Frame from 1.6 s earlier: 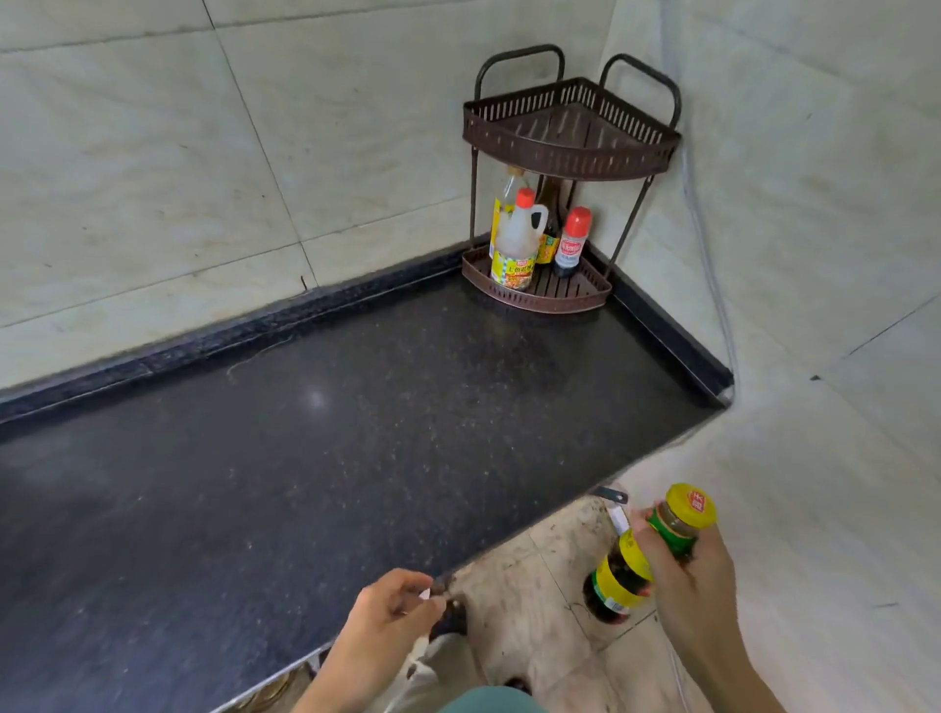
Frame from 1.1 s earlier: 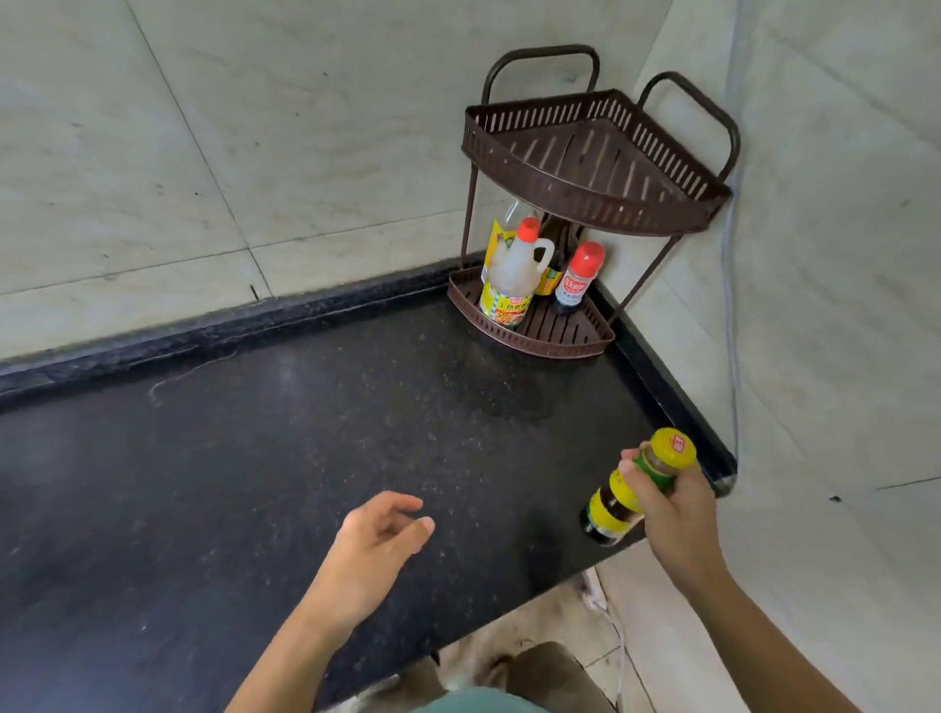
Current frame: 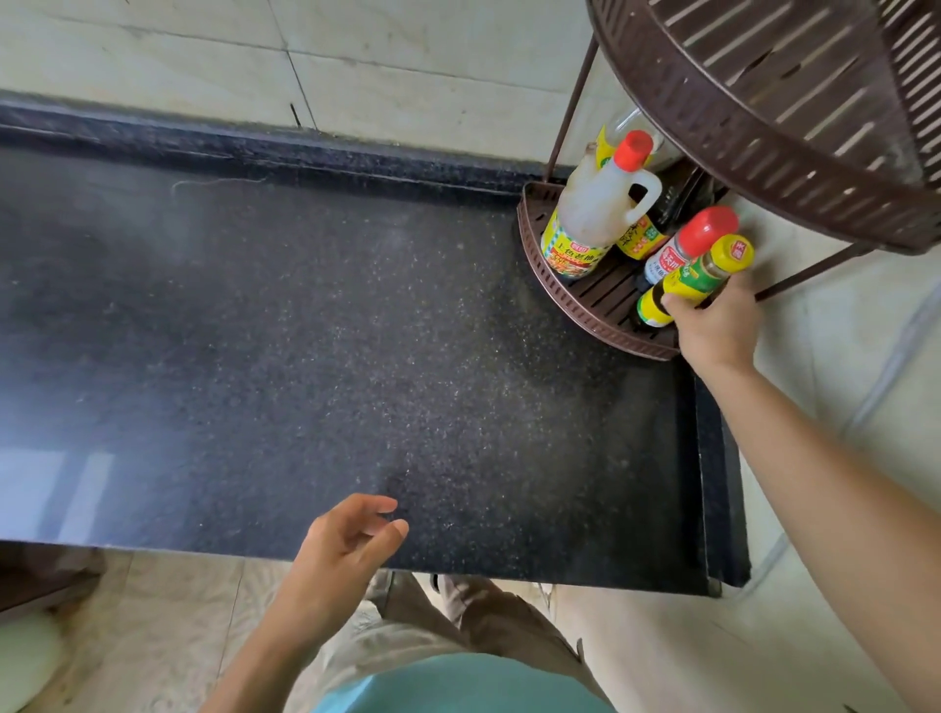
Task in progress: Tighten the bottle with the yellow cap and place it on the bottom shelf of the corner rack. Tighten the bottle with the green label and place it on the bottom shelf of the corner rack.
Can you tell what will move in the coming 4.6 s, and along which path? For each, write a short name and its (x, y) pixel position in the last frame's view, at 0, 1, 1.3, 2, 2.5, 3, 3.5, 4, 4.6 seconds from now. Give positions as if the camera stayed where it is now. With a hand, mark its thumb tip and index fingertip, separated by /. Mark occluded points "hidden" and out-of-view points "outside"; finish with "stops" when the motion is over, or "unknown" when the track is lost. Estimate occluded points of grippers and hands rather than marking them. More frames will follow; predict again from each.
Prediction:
left hand: (401, 525)/(402, 513) (369, 558)/(369, 543) (369, 550)/(369, 534) (384, 555)/(380, 537) (373, 567)/(374, 548) (368, 562)/(369, 541) (355, 529)/(356, 513) (176, 606)/(188, 586) outside
right hand: (662, 298)/(708, 277) (652, 295)/(703, 278) (659, 272)/(727, 265) (645, 309)/(689, 314) (660, 303)/(685, 312) (652, 300)/(683, 314) (643, 373)/(638, 366) (516, 475)/(509, 459) outside

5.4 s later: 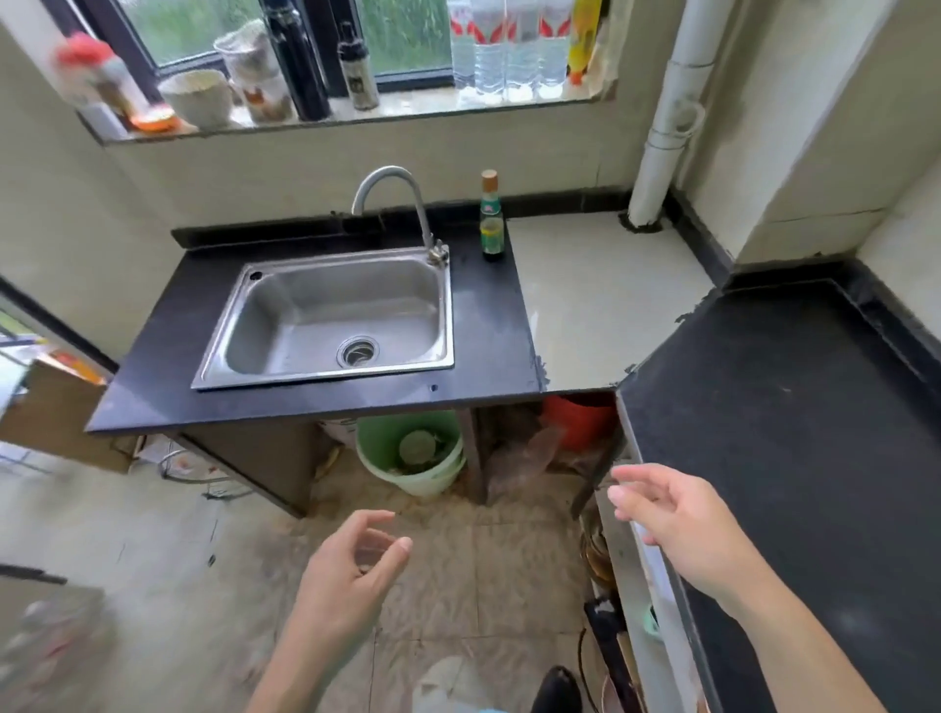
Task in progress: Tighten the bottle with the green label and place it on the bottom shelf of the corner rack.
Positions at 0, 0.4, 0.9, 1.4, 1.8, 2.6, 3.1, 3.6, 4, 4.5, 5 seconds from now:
green-label glass bottle with tan cap: (491, 221) (491, 221) (491, 221) (491, 221) (493, 213) (493, 189) (474, 209) stops
left hand: (411, 540)/(405, 523) (399, 396)/(397, 387) (412, 277)/(410, 271) (434, 258)/(425, 272) (447, 251)/(442, 247) (486, 200)/(477, 191) (467, 213)/(453, 209) (460, 213)/(444, 202) (465, 221)/(457, 212) stops
right hand: (611, 487)/(606, 468) (534, 355)/(532, 346) (513, 245)/(511, 241) (485, 184)/(496, 168) (490, 176)/(493, 171) (476, 83)/(489, 102) (467, 119)/(484, 133) (482, 127)/(493, 137) (462, 118)/(482, 134) stops

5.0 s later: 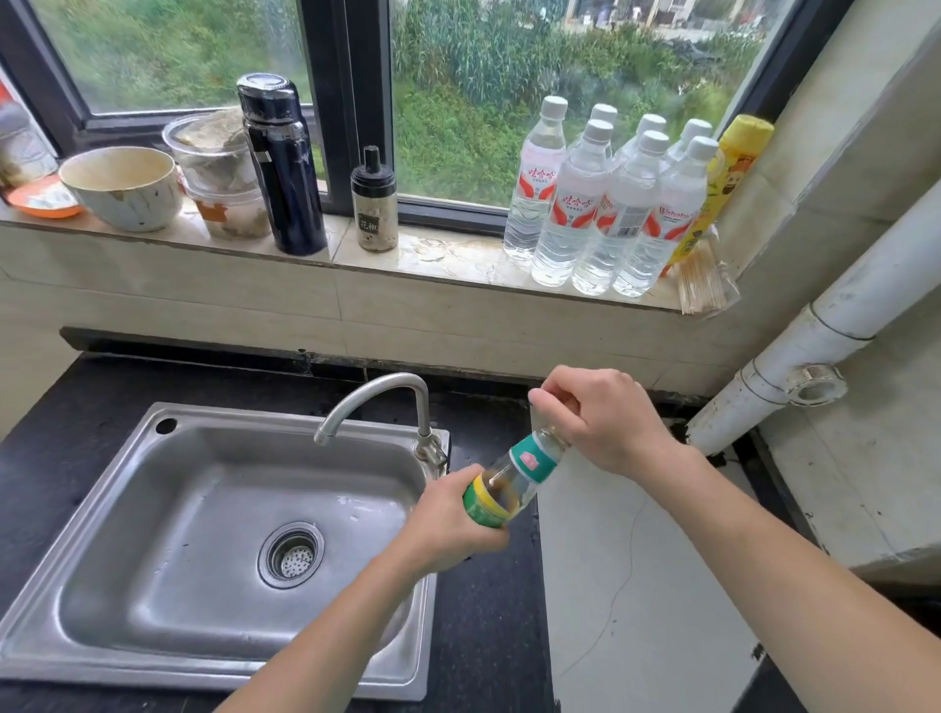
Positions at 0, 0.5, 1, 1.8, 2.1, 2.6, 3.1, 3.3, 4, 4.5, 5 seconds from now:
green-label glass bottle with tan cap: (509, 482) (528, 479) (532, 503) outside hidden hidden hidden hidden hidden hidden hidden
left hand: (505, 535)/(490, 507) (513, 509)/(498, 489) (517, 563)/(511, 518) outside outside unknown
right hand: (535, 385)/(553, 409) (583, 398)/(593, 410) (598, 423)/(610, 446) outside unknown

